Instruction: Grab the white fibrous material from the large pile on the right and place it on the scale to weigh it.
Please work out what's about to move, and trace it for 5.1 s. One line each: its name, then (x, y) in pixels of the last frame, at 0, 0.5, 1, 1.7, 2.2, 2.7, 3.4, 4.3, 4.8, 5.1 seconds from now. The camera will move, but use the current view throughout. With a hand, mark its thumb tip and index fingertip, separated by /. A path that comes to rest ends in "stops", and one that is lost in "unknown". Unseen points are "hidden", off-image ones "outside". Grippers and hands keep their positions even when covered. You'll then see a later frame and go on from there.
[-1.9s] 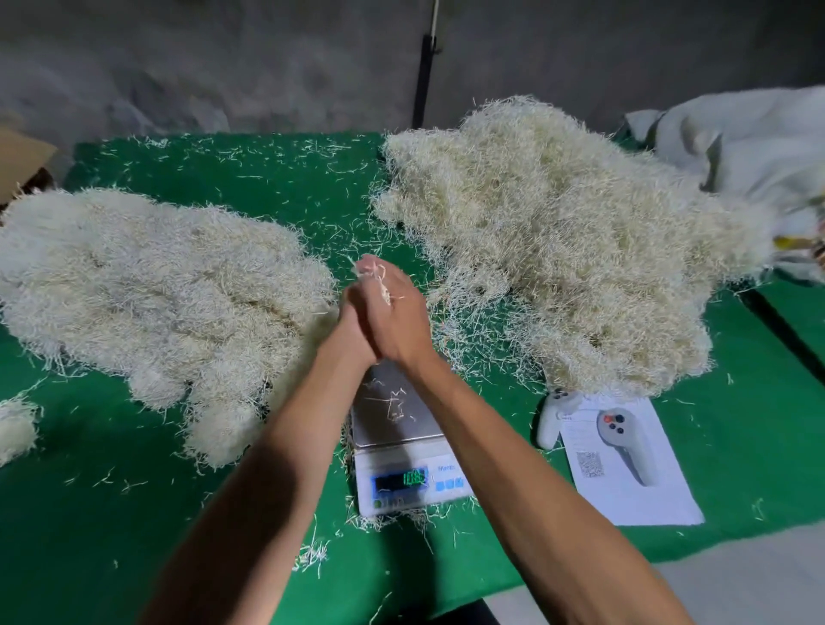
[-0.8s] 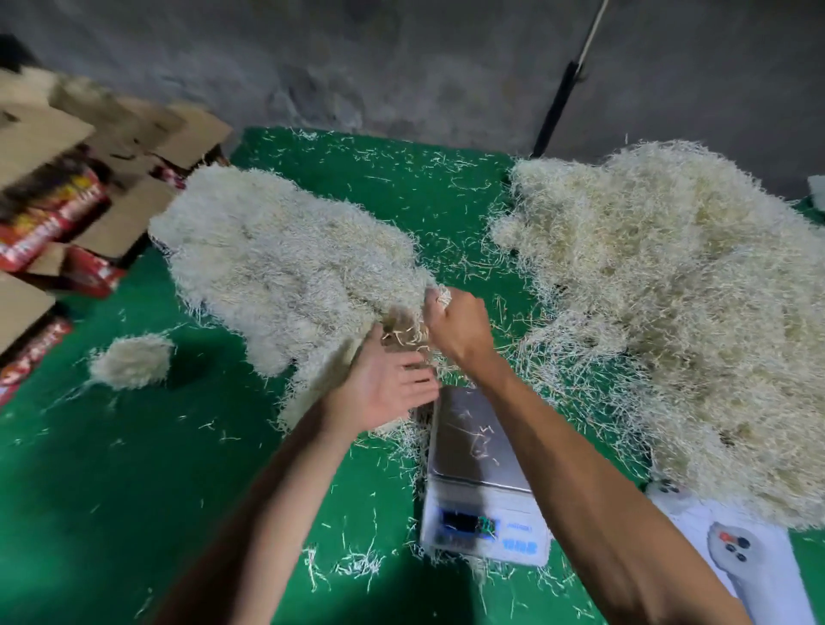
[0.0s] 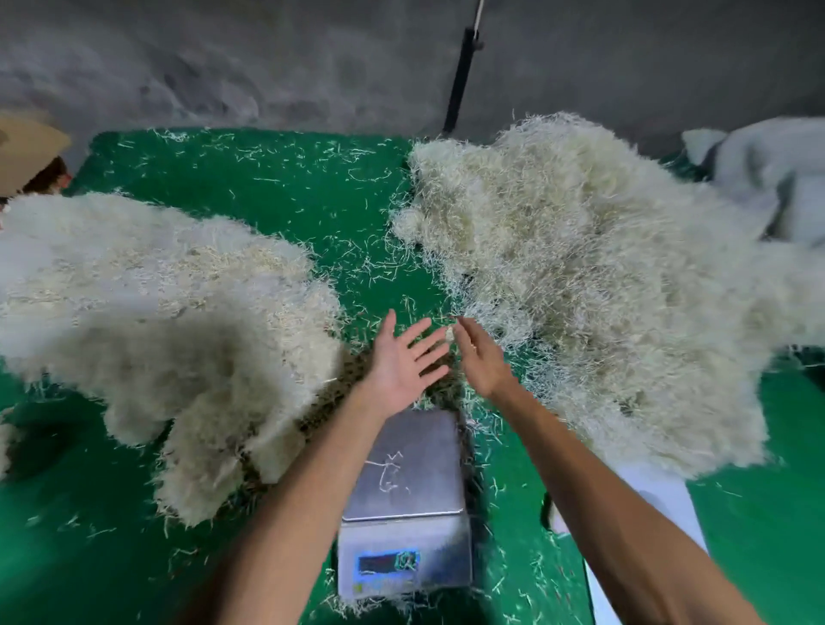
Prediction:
bunch of white fibers: hidden (485, 318) (484, 336) (457, 313) (418, 342) (389, 374) (463, 393) (492, 351) (446, 301) (453, 304)
left hand: (396, 310)/(433, 323) (495, 302)/(481, 286) (486, 309)/(478, 318) (428, 288)/(432, 318) (415, 296)/(400, 295) (373, 332)/(374, 341) (443, 401)/(450, 335) (492, 344)/(474, 344) (442, 285)/(396, 285) (433, 275)/(422, 291)
right hand: (454, 326)/(458, 318) (493, 330)/(499, 313) (497, 315)/(495, 317) (454, 326)/(465, 352) (461, 318)/(450, 324) (483, 280)/(457, 295) (561, 437)/(549, 409) (516, 350)/(538, 358) (567, 365)/(568, 380) (525, 353)/(547, 338)

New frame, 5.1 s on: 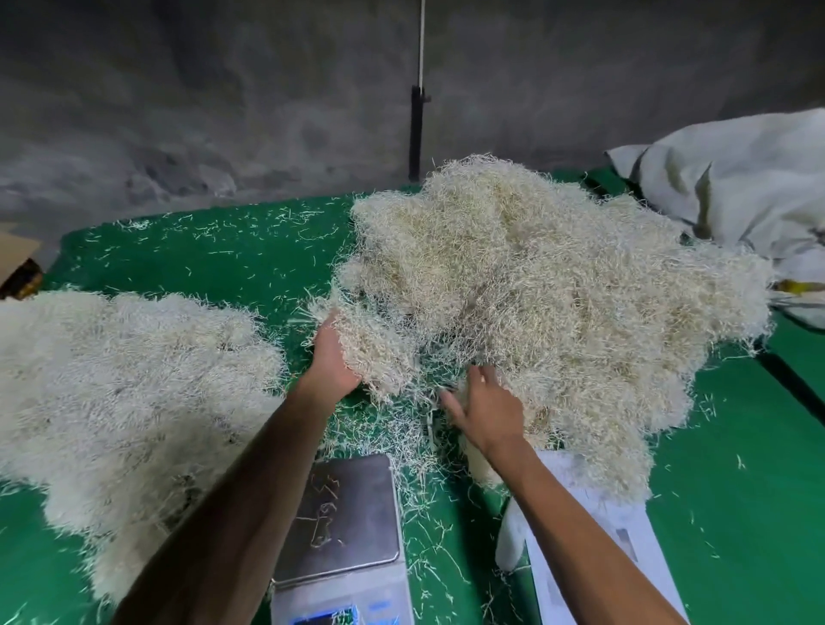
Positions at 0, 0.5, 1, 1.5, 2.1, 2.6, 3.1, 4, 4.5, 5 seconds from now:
bunch of white fibers: (374, 348) (366, 363) (313, 463) (329, 491) (329, 491) (329, 491) (326, 467) (308, 426) (311, 434) (270, 464)
left hand: (339, 325)/(340, 340) (368, 386)/(368, 389) (286, 483)/(259, 486) (256, 552)/(258, 508) (183, 609)/(250, 593) (223, 549)/(252, 533) (312, 448)/(281, 439) (284, 416)/(286, 394) (289, 398)/(306, 415) (205, 451)/(233, 448)
right hand: (441, 387)/(468, 368) (367, 360)/(396, 341) (337, 473)/(345, 435) (416, 469)/(399, 465) (465, 551)/(436, 545) (394, 519)/(407, 507) (316, 459)/(319, 460) (484, 332)/(481, 343) (325, 427)/(324, 424) (387, 420)/(397, 418)

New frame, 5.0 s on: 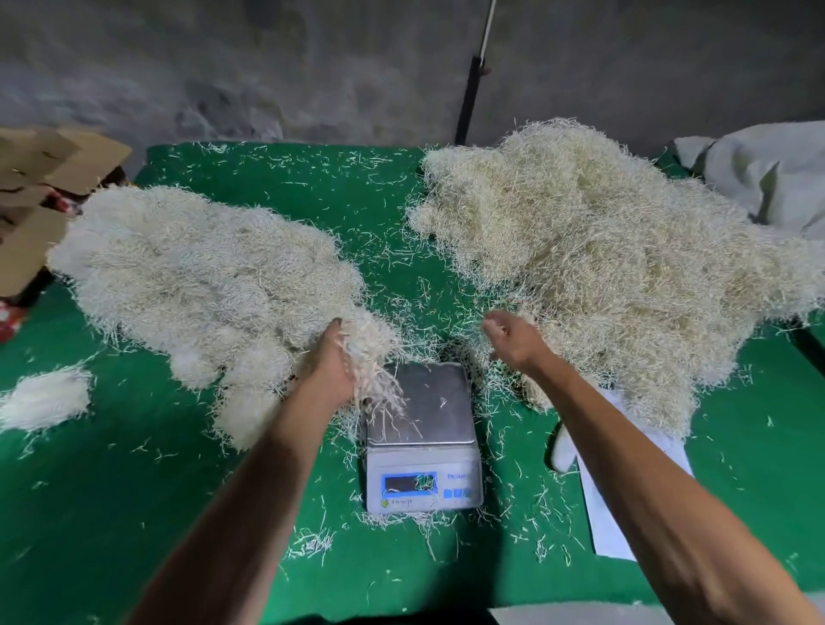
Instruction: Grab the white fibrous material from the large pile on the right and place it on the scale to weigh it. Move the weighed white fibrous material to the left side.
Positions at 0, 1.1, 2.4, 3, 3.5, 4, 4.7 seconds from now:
bunch of white fibers: (367, 354) (412, 394) (401, 364) (414, 346) (433, 327) (407, 321) (414, 345)
left hand: (332, 324)/(348, 330) (279, 456)/(327, 464) (414, 353)/(364, 357) (410, 332)/(403, 336) (429, 313)/(421, 322) (384, 309)/(406, 315) (421, 337)/(403, 328)
right hand: (483, 326)/(485, 329) (534, 463)/(507, 461) (417, 387)/(414, 361) (542, 320)/(535, 322) (498, 300)/(481, 301) (531, 298)/(521, 304) (474, 298)/(484, 307)

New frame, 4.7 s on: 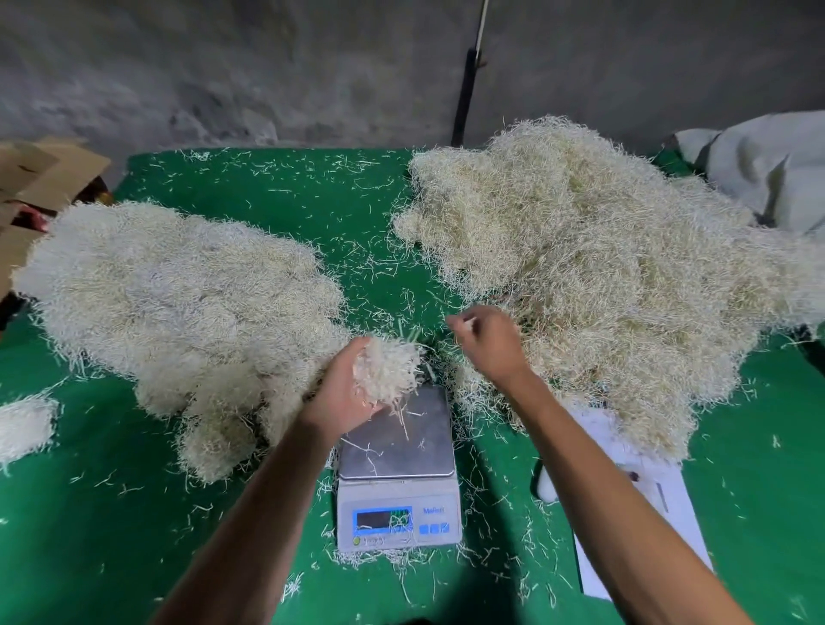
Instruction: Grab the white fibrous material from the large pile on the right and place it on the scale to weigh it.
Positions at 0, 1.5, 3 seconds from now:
bunch of white fibers: (388, 369) (388, 412) (388, 412)
left hand: (392, 364)/(376, 351) (281, 456)/(320, 469) (207, 291)/(249, 315)
right hand: (449, 321)/(461, 328) (482, 473)/(469, 473) (226, 234)/(225, 276)

